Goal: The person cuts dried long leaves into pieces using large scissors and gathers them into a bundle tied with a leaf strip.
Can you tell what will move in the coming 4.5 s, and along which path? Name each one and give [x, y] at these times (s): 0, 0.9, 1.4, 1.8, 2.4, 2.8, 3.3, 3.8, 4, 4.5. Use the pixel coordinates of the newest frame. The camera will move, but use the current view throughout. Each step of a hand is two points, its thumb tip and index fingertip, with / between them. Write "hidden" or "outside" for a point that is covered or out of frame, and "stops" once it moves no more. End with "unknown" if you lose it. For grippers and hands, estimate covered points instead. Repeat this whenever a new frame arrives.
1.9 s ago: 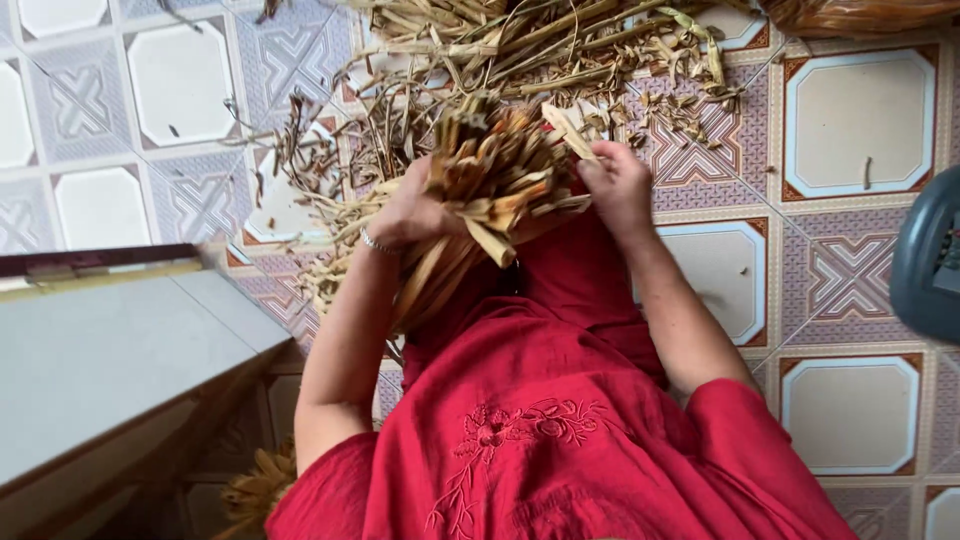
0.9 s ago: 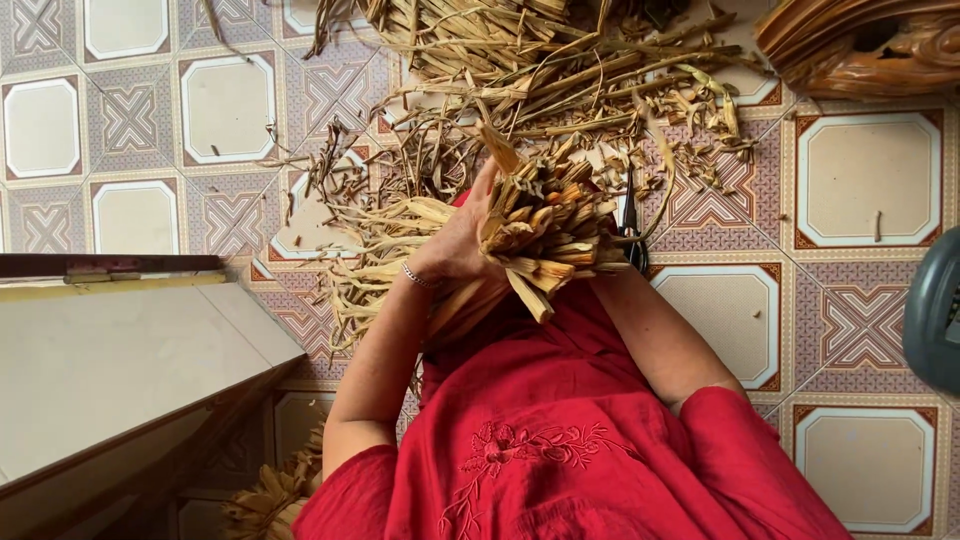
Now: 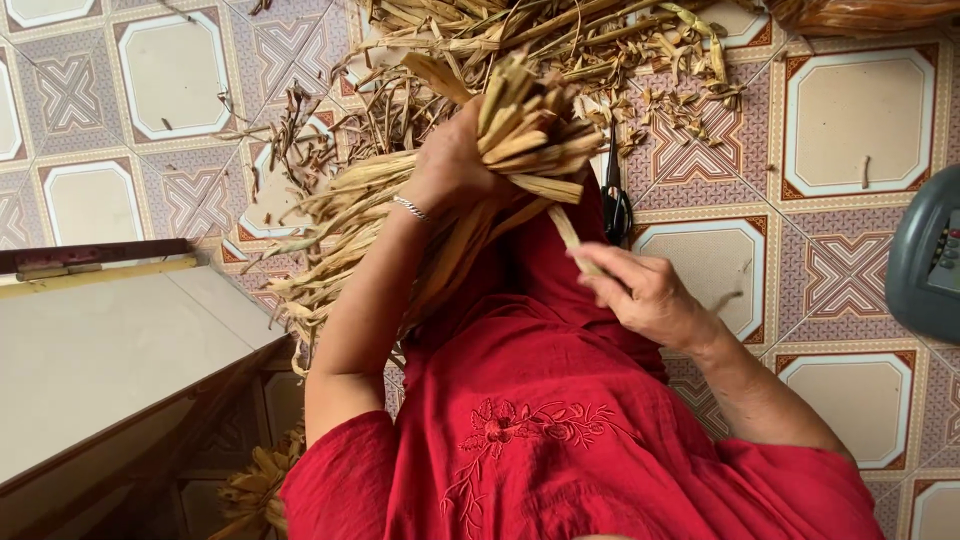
bundle of dried leaves: [435, 202] [411, 200] [418, 199] [421, 206] [424, 190] [434, 176] [409, 196] [398, 203] [391, 197] [400, 203]
dried leaf tying strip: [570, 240] [535, 211] [532, 188] [534, 90] [497, 118] [572, 182] [506, 191] [504, 125] [521, 107] [522, 109]
left hand: [503, 178]/[488, 109] [542, 186]/[521, 122] [545, 207]/[527, 156] [561, 204]/[530, 169] [500, 177]/[454, 164] [462, 108]/[418, 93] [531, 143]/[472, 105] [504, 114]/[502, 103] [521, 114]/[517, 102] [489, 85]/[501, 89]
right hand: [591, 281]/[576, 259] [521, 133]/[532, 129] [525, 109]/[526, 115] [515, 49]/[520, 51] [556, 94]/[553, 101] [542, 159]/[542, 159] [519, 190]/[524, 187] [513, 175]/[527, 165] [511, 175]/[531, 165] [514, 156]/[534, 154]

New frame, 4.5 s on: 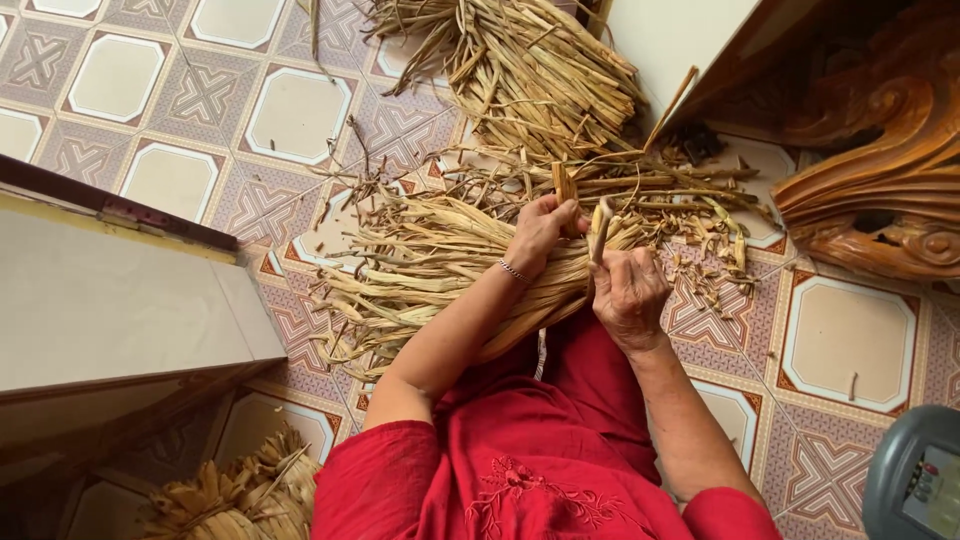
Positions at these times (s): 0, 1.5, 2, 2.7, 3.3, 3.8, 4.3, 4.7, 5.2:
bundle of dried leaves: [473, 262] [494, 279] [483, 280] [483, 270] [477, 269] [474, 268] [492, 272] [529, 273] [507, 262]
large black scissors: [655, 341] [655, 341] [655, 341] [655, 341] [655, 341] [655, 341] [655, 341] [640, 308] [648, 311]
dried leaf tying strip: [598, 225] [594, 243] [585, 253] [587, 260] [586, 247] [587, 243] [590, 263] [597, 242] [597, 247]
left hand: [572, 199]/[580, 206] [588, 239]/[591, 245] [591, 257]/[605, 247] [585, 267]/[598, 245] [577, 256]/[584, 238] [576, 242]/[565, 241] [579, 231]/[574, 231] [599, 297]/[595, 217] [588, 312]/[578, 216]
right hand: [588, 255]/[604, 260] [593, 263]/[609, 246] [607, 255]/[608, 251] [607, 252]/[600, 233] [604, 242]/[608, 242] [608, 264]/[614, 261] [697, 263]/[694, 269] [618, 329]/[635, 321] [642, 328]/[663, 326]

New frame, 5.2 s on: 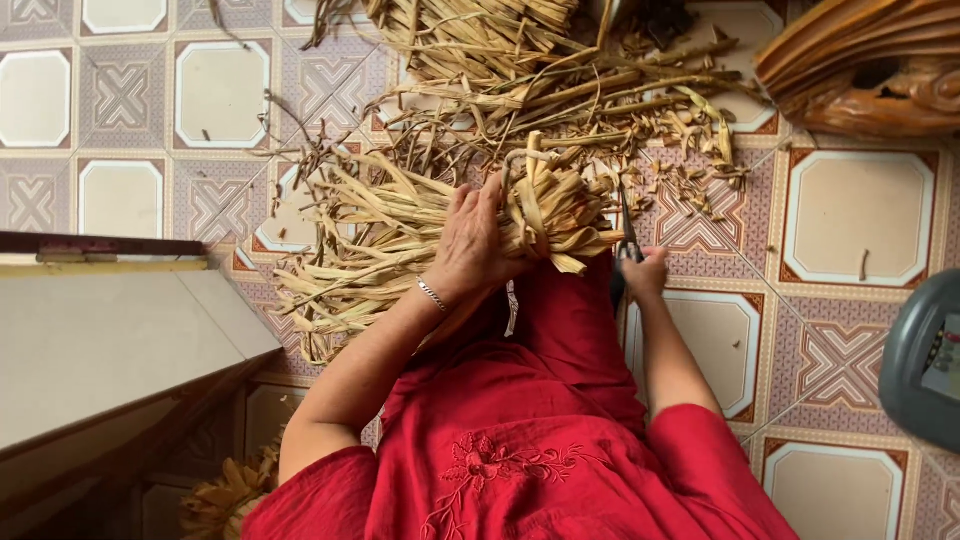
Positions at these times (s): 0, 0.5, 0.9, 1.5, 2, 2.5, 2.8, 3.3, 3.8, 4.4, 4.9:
bundle of dried leaves: [435, 233] [417, 241] [413, 254] [436, 244] [424, 186] [468, 125] [484, 151] [486, 162] [392, 152] [359, 113] [329, 136]
large black scissors: [627, 237] [621, 256] [570, 257] [619, 253] [610, 262] [614, 268] [615, 272] stops
dried leaf tying strip: [531, 195] [530, 200] [526, 207] [512, 215] [463, 114] [528, 16] [562, 34] [528, 63] [370, 144] [338, 131] [314, 120]
left hand: [538, 266]/[499, 165] [542, 266]/[508, 170] [540, 259]/[507, 182] [487, 293]/[496, 176] [472, 199]/[438, 87] [540, 122]/outside [450, 164]/[447, 43] [498, 278]/[414, 119] [451, 247]/[441, 171] [426, 217]/[398, 164] [357, 181]/[334, 147]
right hand: [625, 256]/[647, 248] [619, 324]/[650, 239] [575, 294]/[593, 230] [613, 271]/[631, 242] [608, 262]/[608, 256] [468, 216]/[474, 114] [502, 209]/[500, 145] [492, 188]/[504, 143] [417, 239]/[438, 138] [411, 203]/[413, 120] [545, 158]/[537, 155]

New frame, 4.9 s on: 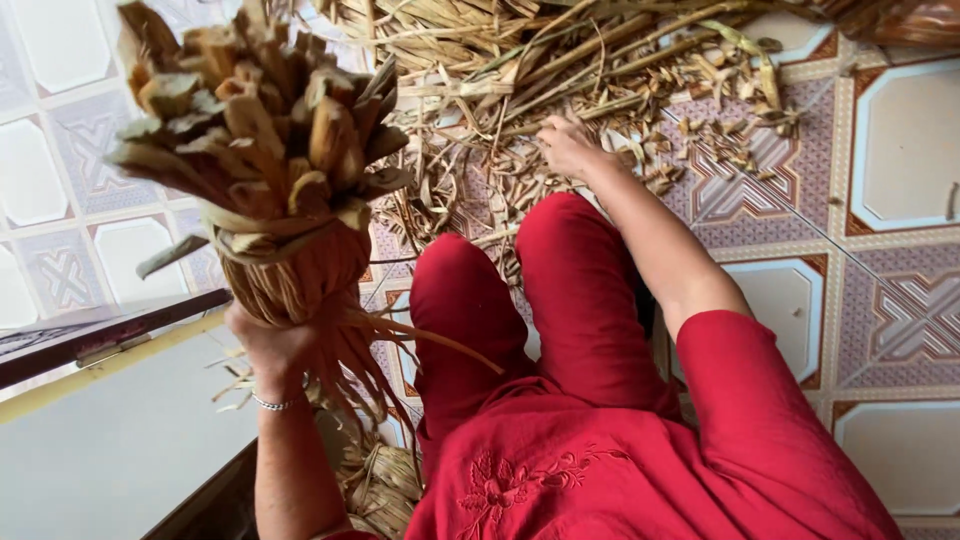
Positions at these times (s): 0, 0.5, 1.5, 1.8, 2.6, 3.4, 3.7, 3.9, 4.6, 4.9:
bundle of dried leaves: [293, 247] [277, 245] [417, 272] [418, 263] [437, 323] [449, 317] [439, 326] [449, 315] [454, 311] [454, 304]
dried leaf tying strip: [270, 237] [235, 230] [416, 201] [411, 168] [603, 243] [600, 242] [594, 244] [599, 232] [614, 232] [617, 226]
long dried leaf tying strip: [578, 127] [542, 132] [330, 193] [330, 256] [436, 257] [472, 285] [470, 285] [483, 276] [523, 296] [521, 303]
left hand: [336, 288]/[302, 257] [349, 300]/[311, 261] [423, 373]/[410, 269] [427, 358]/[394, 243] [511, 315]/[458, 227] [512, 322]/[487, 273] [518, 306]/[501, 281] [516, 312]/[498, 275] [490, 277]/[501, 250] [497, 264]/[502, 254]
right hand: [547, 147]/[538, 144] [565, 138]/[556, 137] [471, 230]/[453, 224] [530, 272]/[511, 258] [499, 351]/[496, 353] [481, 293]/[487, 282] [490, 326]/[473, 314] [474, 277]/[467, 264] [554, 276]/[543, 295] [523, 339]/[517, 344]

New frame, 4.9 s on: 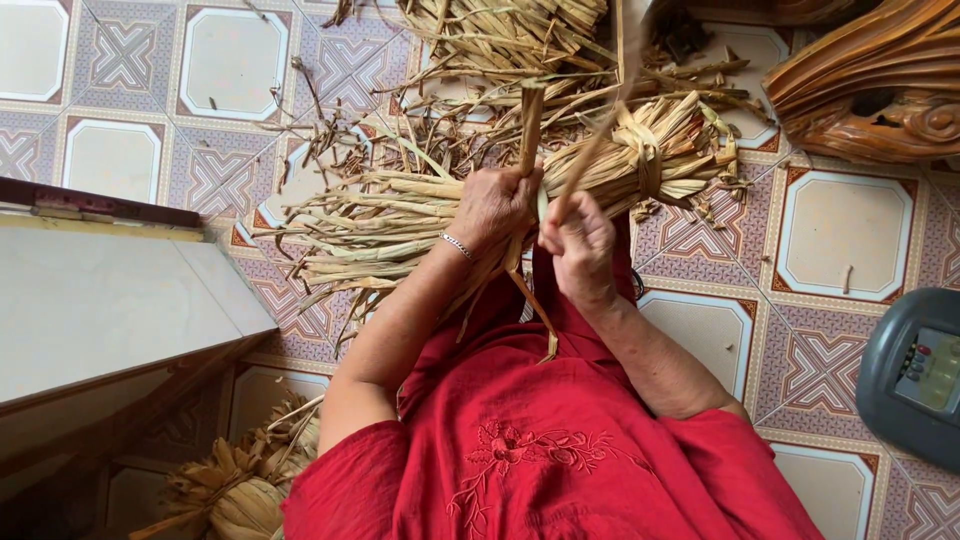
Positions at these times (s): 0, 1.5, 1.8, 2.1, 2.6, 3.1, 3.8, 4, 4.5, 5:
bundle of dried leaves: [487, 207] [490, 208] [495, 210] [498, 208] [487, 208] [491, 213] [497, 196] [504, 184] [489, 176] [490, 182]
dried leaf tying strip: [645, 154] hidden hidden [636, 152] [635, 154] [629, 155] [619, 118] [608, 83] [571, 71] [562, 69]
long dried leaf tying strip: [558, 198] [549, 155] [609, 135] [536, 204] [479, 163] [494, 183] [534, 174] [535, 156] [514, 141] [511, 144]
left hand: [540, 172]/[541, 172] [543, 210]/[543, 182] [523, 196]/[530, 183] [534, 185]/[527, 177] [541, 202]/[532, 190] [538, 192]/[544, 190] [522, 223]/[515, 154] [522, 209]/[504, 136] [517, 194]/[489, 133] [513, 189]/[489, 188]
right hand: [565, 208]/[555, 218] [564, 121]/[554, 113] [609, 155]/[609, 146] [555, 233]/[549, 228] [490, 186]/[487, 178] [556, 211]/[558, 196] [556, 197]/[568, 187] [543, 198]/[558, 164] [544, 175]/[547, 148] [549, 150]/[539, 141]

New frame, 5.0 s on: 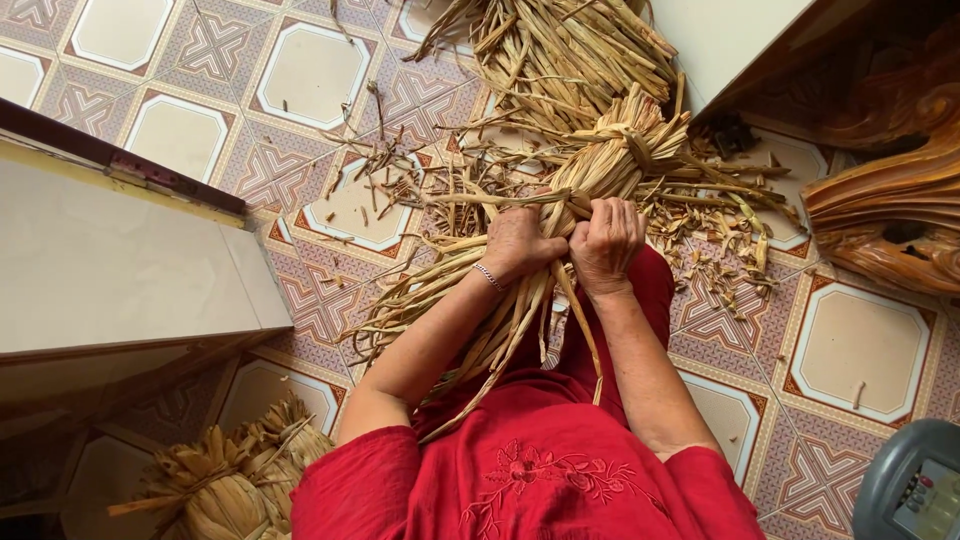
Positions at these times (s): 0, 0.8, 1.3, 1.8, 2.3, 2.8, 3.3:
bundle of dried leaves: [540, 233] [544, 226] [544, 232] [543, 246] [550, 250] [553, 242] [541, 254]
large black scissors: hidden hidden hidden [656, 354] [646, 333] [656, 332] [739, 261]
dried leaf tying strip: [630, 147] [632, 141] [657, 157] [651, 175] [659, 175] [659, 178] [645, 167]
long dried leaf tying strip: [567, 202] [566, 203] [564, 209] [558, 193] [591, 191] [613, 194] [628, 209]
left hand: [560, 244]/[536, 237] [561, 250]/[537, 175] [560, 251]/[548, 166] [543, 180]/[562, 171] [573, 218]/[582, 230] [578, 218]/[594, 214] [577, 226]/[591, 215]
right hand: [603, 215]/[595, 205] [598, 225]/[597, 196] [591, 233]/[592, 213] [662, 288]/[661, 287] [626, 332]/[633, 320] [647, 331]/[667, 325] [736, 309]/[726, 249]

